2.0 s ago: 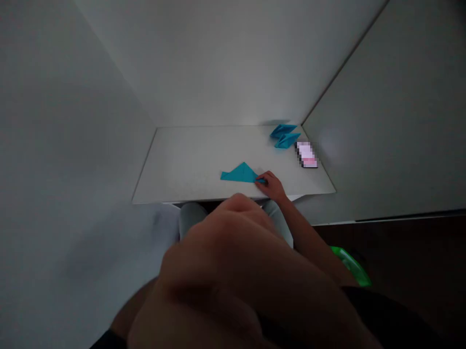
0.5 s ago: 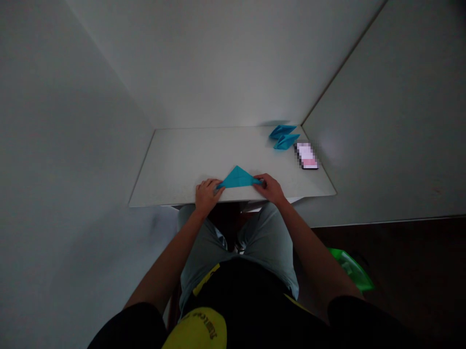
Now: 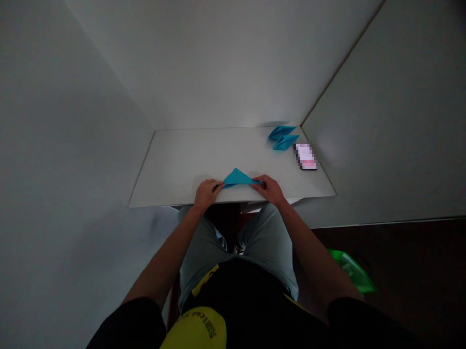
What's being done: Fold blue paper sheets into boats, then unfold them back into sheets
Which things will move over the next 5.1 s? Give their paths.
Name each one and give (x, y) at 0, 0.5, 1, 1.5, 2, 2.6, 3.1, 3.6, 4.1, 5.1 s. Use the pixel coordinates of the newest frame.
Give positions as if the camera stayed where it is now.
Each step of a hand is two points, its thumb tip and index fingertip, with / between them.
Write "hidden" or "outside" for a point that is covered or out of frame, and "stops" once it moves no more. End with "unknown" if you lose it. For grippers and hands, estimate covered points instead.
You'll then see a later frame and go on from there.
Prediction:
blue origami paper: (237, 177) (243, 173) (240, 179) (236, 179) (237, 187) (240, 196) (244, 184) (242, 174) (245, 178) (244, 178)
left hand: (223, 185)/(224, 185) (228, 185)/(233, 177) (231, 185)/(229, 173) (228, 184)/(229, 179) (229, 183)/(229, 175) (230, 198)/(235, 195) (237, 187)/(239, 184) (237, 180)/(236, 176) (245, 190)/(242, 176) (242, 187)/(242, 177)
right hand: (251, 184)/(253, 180) (250, 179)/(256, 169) (244, 180)/(244, 170) (247, 185)/(243, 180) (248, 183)/(242, 178) (249, 196)/(244, 194) (254, 178)/(251, 178) (241, 181)/(245, 170) (242, 181)/(244, 172) (241, 185)/(244, 171)

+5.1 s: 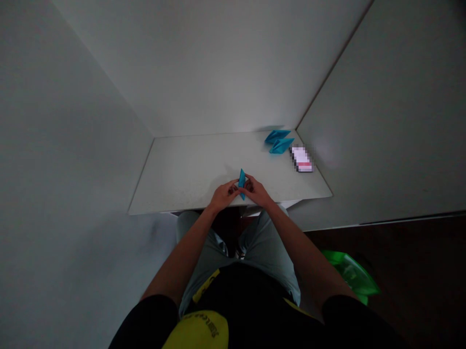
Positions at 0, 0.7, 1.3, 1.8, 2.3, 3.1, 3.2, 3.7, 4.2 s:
blue origami paper: (242, 182) (242, 181) (240, 183) (239, 183) (241, 181) (237, 182) (237, 181) (232, 181) (270, 155)
left hand: (240, 191)/(240, 181) (239, 191)/(239, 179) (233, 188)/(232, 173) (236, 186)/(232, 181) (230, 178)/(231, 183) (231, 179)/(228, 186) (226, 175)/(225, 184) (218, 172)/(220, 181) (224, 176)/(227, 176)
right hand: (239, 189)/(241, 175) (238, 188)/(241, 175) (246, 186)/(243, 175) (244, 186)/(245, 179) (250, 178)/(253, 180) (246, 183)/(251, 186) (249, 179)/(251, 187) (244, 191)/(243, 186) (276, 170)/(273, 165)

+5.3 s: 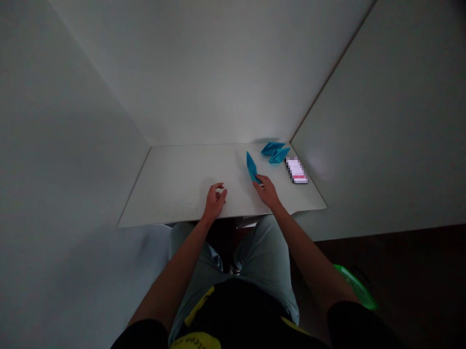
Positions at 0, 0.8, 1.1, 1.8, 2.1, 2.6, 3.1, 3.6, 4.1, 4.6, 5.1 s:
blue origami paper: (252, 169) (230, 196) (233, 200) (235, 203) (235, 199) (232, 196) (230, 196) (229, 200) (232, 198) (233, 199) (239, 195)
left hand: (226, 190)/(223, 185) (228, 192)/(223, 180) (228, 191)/(227, 183) (229, 194)/(231, 189) (228, 192)/(228, 189) (228, 191)/(226, 189) (225, 189)/(226, 191) (224, 185)/(221, 193) (225, 187)/(222, 192) (221, 185)/(220, 189) (211, 182)/(212, 187)
right hand: (253, 182)/(252, 176) (236, 205)/(233, 206) (235, 200)/(234, 202) (231, 191)/(233, 194) (235, 187)/(237, 191) (233, 189)/(228, 186) (231, 201)/(225, 188) (229, 195)/(233, 193) (233, 192)/(236, 189) (245, 180)/(247, 183) (268, 180)/(270, 186)

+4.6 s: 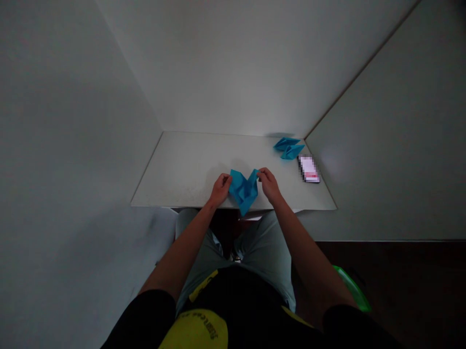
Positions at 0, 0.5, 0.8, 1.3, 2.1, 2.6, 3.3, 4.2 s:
blue origami paper: (244, 190) (250, 187) (246, 190) (233, 186) (171, 173) stops
blue origami paper: (293, 152) (293, 152) (293, 152) (293, 152) (293, 152) (295, 152) (243, 176) (242, 186)
left hand: (232, 175)/(230, 180) (223, 172)/(222, 176) (216, 172)/(216, 174) (243, 186)/(239, 177) (184, 183)/(172, 172) (182, 183)/(171, 173) (224, 180)/(219, 168) (229, 176)/(231, 181)
right hand: (257, 173)/(258, 176) (280, 176)/(281, 181) (277, 172)/(279, 177) (265, 173)/(268, 174) (258, 187)/(257, 182) (273, 164)/(276, 157) (240, 196)/(234, 195) (251, 183)/(241, 185)

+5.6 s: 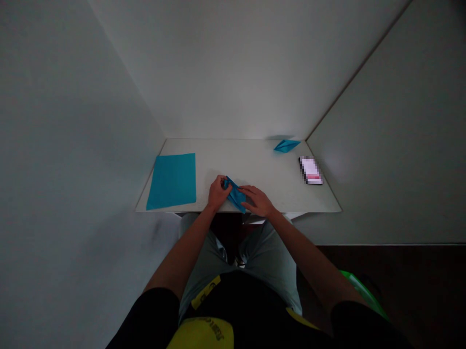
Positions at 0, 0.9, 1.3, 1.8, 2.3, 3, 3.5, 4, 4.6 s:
blue origami paper: (236, 195) (239, 191) (236, 189) (228, 190) (234, 184) (236, 181) (239, 188) (232, 194) (234, 193)
left hand: (230, 185)/(227, 181) (224, 181)/(225, 182) (219, 178)/(221, 181) (220, 176)/(219, 179) (218, 175)/(217, 182) (228, 183)/(225, 183) (225, 179)/(224, 179) (225, 186)/(225, 183) (226, 183)/(223, 181)
right hand: (240, 204)/(235, 190) (244, 196)/(241, 183) (250, 189)/(244, 187) (234, 200)/(241, 181) (238, 190)/(241, 178) (244, 185)/(248, 176) (250, 184)/(248, 184) (233, 187)/(235, 184) (243, 174)/(245, 179)

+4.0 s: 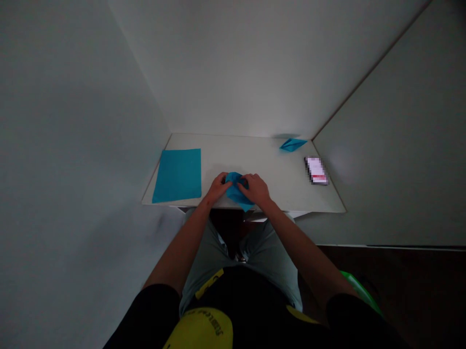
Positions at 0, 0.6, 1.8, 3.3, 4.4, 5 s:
blue origami paper: (238, 190) (241, 190) (257, 189) (244, 184) (185, 173) (184, 174)
blue origami paper: (293, 144) (293, 144) (293, 144) (293, 144) (293, 144) (278, 156)
left hand: (231, 183)/(231, 180) (231, 179)/(228, 178) (238, 174)/(235, 167) (226, 174)/(226, 175) (193, 175)/(184, 165) (193, 176)/(184, 165)
right hand: (238, 184)/(240, 180) (249, 171)/(251, 176) (283, 172)/(287, 167) (254, 194)/(258, 185) (271, 169)/(273, 163) (269, 170)/(268, 161)

